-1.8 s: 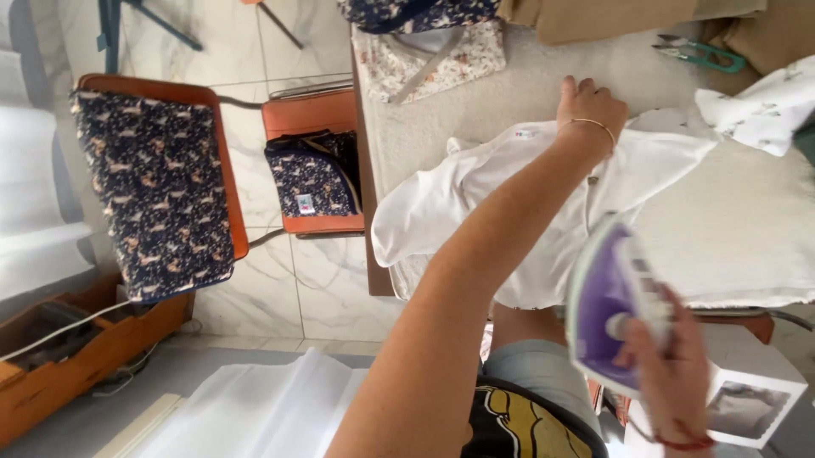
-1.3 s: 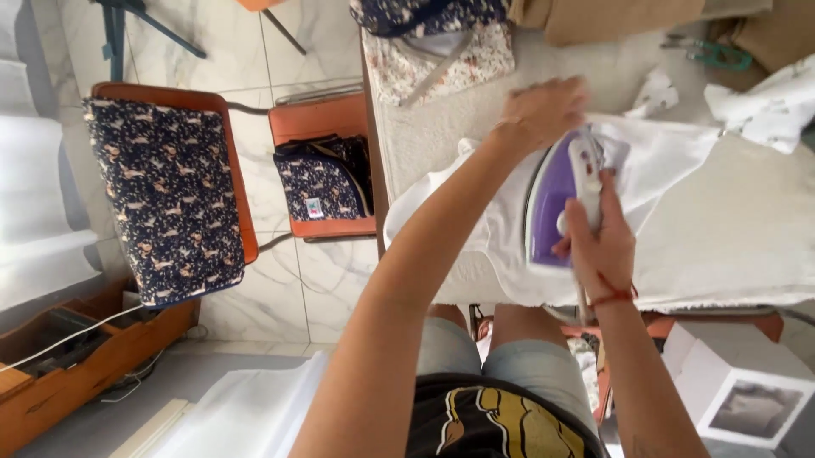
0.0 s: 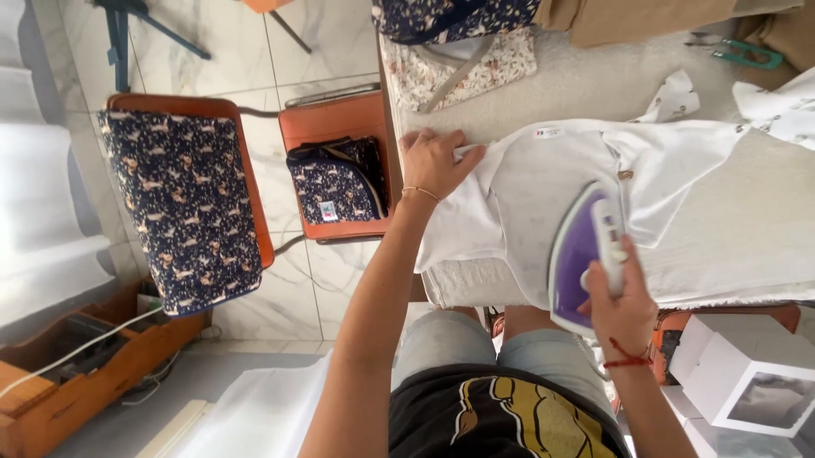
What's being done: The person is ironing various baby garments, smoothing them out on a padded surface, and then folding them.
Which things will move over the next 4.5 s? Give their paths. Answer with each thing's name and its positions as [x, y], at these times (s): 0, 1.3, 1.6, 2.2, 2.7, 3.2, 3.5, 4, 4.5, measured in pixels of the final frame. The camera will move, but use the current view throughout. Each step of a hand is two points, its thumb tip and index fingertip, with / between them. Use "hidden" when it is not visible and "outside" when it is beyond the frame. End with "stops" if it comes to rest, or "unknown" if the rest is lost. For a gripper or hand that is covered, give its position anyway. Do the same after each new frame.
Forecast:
purple and white steam iron: [591, 257] [570, 198] [549, 200] [538, 247] [741, 280] [781, 239] [775, 243] stops
white printed baby wrap bodysuit: [550, 204] [546, 206] [572, 201] [564, 199] [573, 208] [581, 218] [602, 195] [589, 198] [579, 198]
left hand: [480, 151]/[458, 154] [480, 155]/[460, 155] [481, 154]/[460, 154] [478, 154]/[459, 156] [499, 206]/[500, 196] [457, 255]/[448, 254] [652, 299]/[654, 267] [532, 259]/[534, 255] [530, 259]/[520, 244]
right hand: [584, 271]/[612, 240] [566, 207]/[596, 176] [545, 205]/[572, 174] [537, 272]/[546, 229] [791, 293]/[813, 263] outside [645, 211]/[636, 201] [632, 186]/[636, 177] [622, 194]/[632, 168]

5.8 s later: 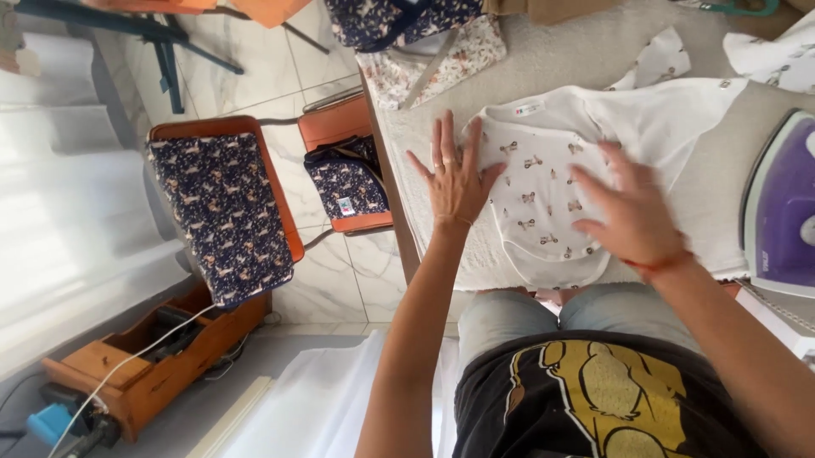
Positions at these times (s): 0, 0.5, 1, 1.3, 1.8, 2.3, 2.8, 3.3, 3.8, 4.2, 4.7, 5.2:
purple and white steam iron: [787, 210] [795, 217] [547, 171] [546, 188] [517, 167] [578, 199] [517, 179] [526, 193] [526, 193] [528, 193] [531, 193] [438, 187]
white printed baby wrap bodysuit: [554, 181] [569, 176] [561, 194] [569, 166] [582, 161] [552, 169] [558, 169] [563, 170] [559, 170] [558, 171] [559, 183] [559, 183]
left hand: [507, 164]/[476, 119] [593, 293]/[617, 266] [456, 138]/[437, 143] [455, 137]/[439, 144] [458, 139]/[439, 142] [451, 137]/[438, 144] [414, 166]/[422, 162] [413, 185]/[406, 195] [425, 199]/[421, 203] [412, 200]/[392, 183] [453, 210]/[413, 169] [365, 274]/[362, 252]
right hand: [577, 225]/[574, 168] [803, 207]/[799, 197] [533, 197]/[539, 152] [536, 203]/[547, 160] [499, 171]/[522, 132] [572, 194]/[611, 174] [503, 181]/[524, 143] [510, 197]/[533, 161] [508, 197]/[531, 161] [509, 195]/[533, 161] [506, 193]/[527, 170] [410, 182]/[441, 146]

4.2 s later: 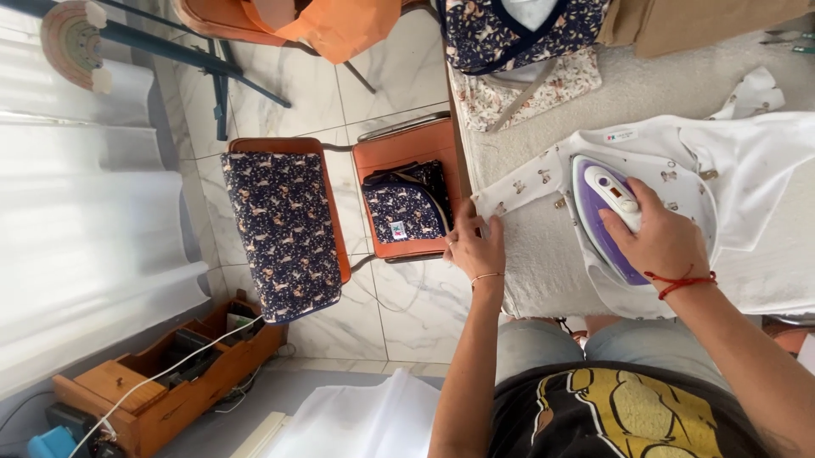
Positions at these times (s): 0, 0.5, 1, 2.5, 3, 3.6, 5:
purple and white steam iron: [614, 216] [625, 213] [532, 205] [548, 264] outside outside outside
white printed baby wrap bodysuit: [652, 193] [653, 206] [653, 206] [653, 206] [647, 207] [657, 215] [623, 216]
left hand: [493, 220]/[472, 202] [537, 230]/[500, 188] [439, 294]/[437, 271] [468, 286]/[476, 270] [754, 228]/[712, 214] [533, 251]/[526, 261] [597, 258]/[613, 238]
right hand: [606, 214]/[628, 182] [615, 209]/[627, 190] [516, 195]/[544, 163] [544, 267]/[535, 227] outside [812, 146]/outside [683, 269]/[698, 240]

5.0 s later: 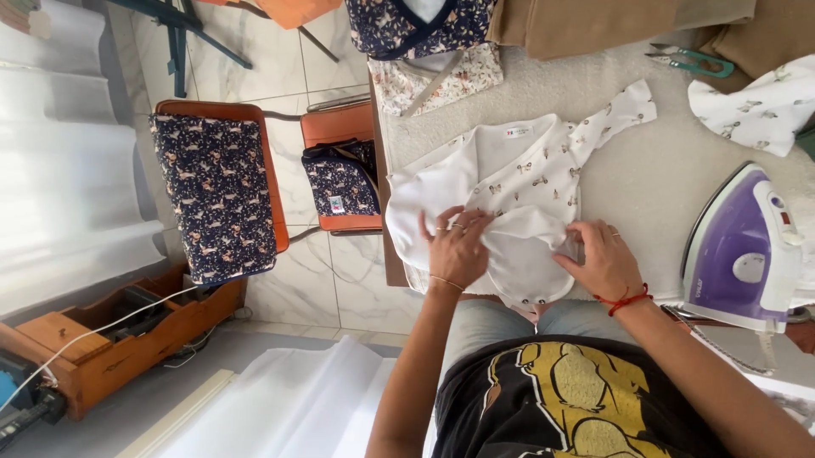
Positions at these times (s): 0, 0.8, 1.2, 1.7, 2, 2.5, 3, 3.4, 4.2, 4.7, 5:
left hand: [477, 239]/[491, 222] [521, 260]/[523, 254] [508, 267]/[518, 276] [546, 148]/[536, 137] [563, 121]/[552, 126] [614, 138]/[619, 122] [617, 161]/[632, 118] [592, 173]/[631, 119] [595, 173]/[623, 124] [657, 192]/[686, 143] [655, 198]/[690, 183]
right hand: [557, 255]/[570, 231] [570, 247]/[572, 239] [589, 245]/[589, 245] [650, 131]/[656, 103] [701, 131]/[702, 119] [697, 156]/[718, 143] [665, 151]/[690, 133] [701, 167]/[747, 99] [705, 156]/[788, 100] [726, 179]/[746, 126] [753, 233]/outside

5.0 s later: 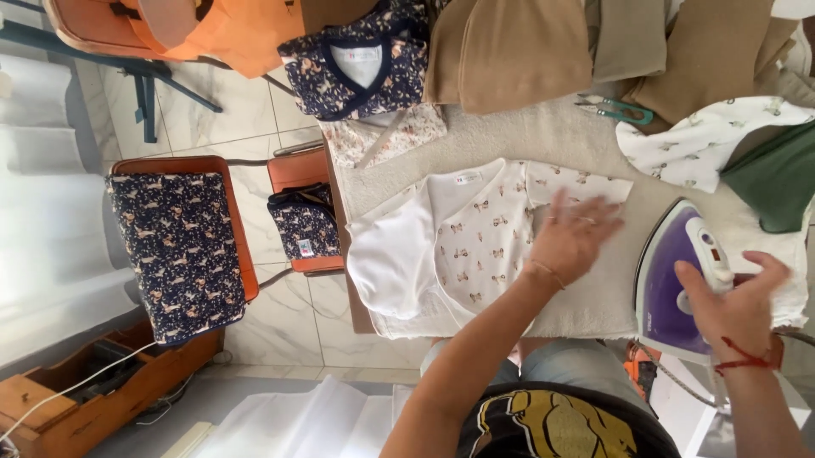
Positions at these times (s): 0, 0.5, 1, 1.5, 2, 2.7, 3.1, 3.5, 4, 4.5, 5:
purple and white steam iron: [685, 277] [622, 208] [591, 213] [640, 234] [652, 256] [664, 264] [664, 264] [664, 264] [548, 290] [485, 255] [470, 270]
left hand: [594, 235]/[623, 220] [514, 207]/[531, 175] [507, 223]/[513, 178] [530, 288]/[519, 274] [514, 324]/[529, 319] [558, 165]/[560, 160] [569, 180]/[564, 163] [516, 256]/[519, 214] [430, 254]/[423, 246] stops
right hand: [681, 269]/[746, 260] [610, 219]/[611, 177] [573, 219]/[576, 178] [627, 230]/[643, 208] [638, 252]/[671, 230] [531, 280]/[547, 270] [542, 274]/[553, 274] [588, 280]/[585, 277] [539, 309]/[554, 267] [461, 265]/[494, 231] [447, 280]/[474, 246]

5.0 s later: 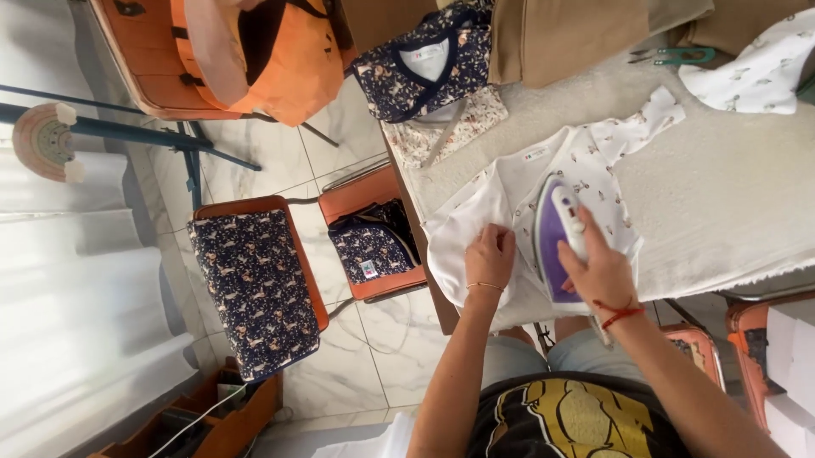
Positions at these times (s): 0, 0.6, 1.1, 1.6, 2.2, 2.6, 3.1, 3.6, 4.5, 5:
purple and white steam iron: [564, 242] [562, 210] [569, 202] [620, 266] [598, 257] [630, 264] [760, 167] outside outside outside
white printed baby wrap bodysuit: [532, 219] [532, 219] [532, 219] [532, 219] [532, 219] [532, 219] [532, 219] [549, 224] [565, 224] [562, 224]
left hand: [511, 235]/[505, 237] [499, 230]/[496, 233] [475, 243]/[479, 250] [492, 267]/[493, 271] [495, 290]/[497, 294] [513, 276]/[514, 279] [528, 253]/[517, 254] [570, 238]/[561, 241] [448, 272]/[430, 269] [443, 267]/[439, 270]
right hand: [556, 243]/[573, 207] [555, 204]/[585, 178] [563, 200]/[599, 176] [618, 272]/[604, 229] [601, 281]/[563, 263] [634, 297]/[591, 277] outside outside [751, 182]/[778, 141] [611, 212]/[600, 193]

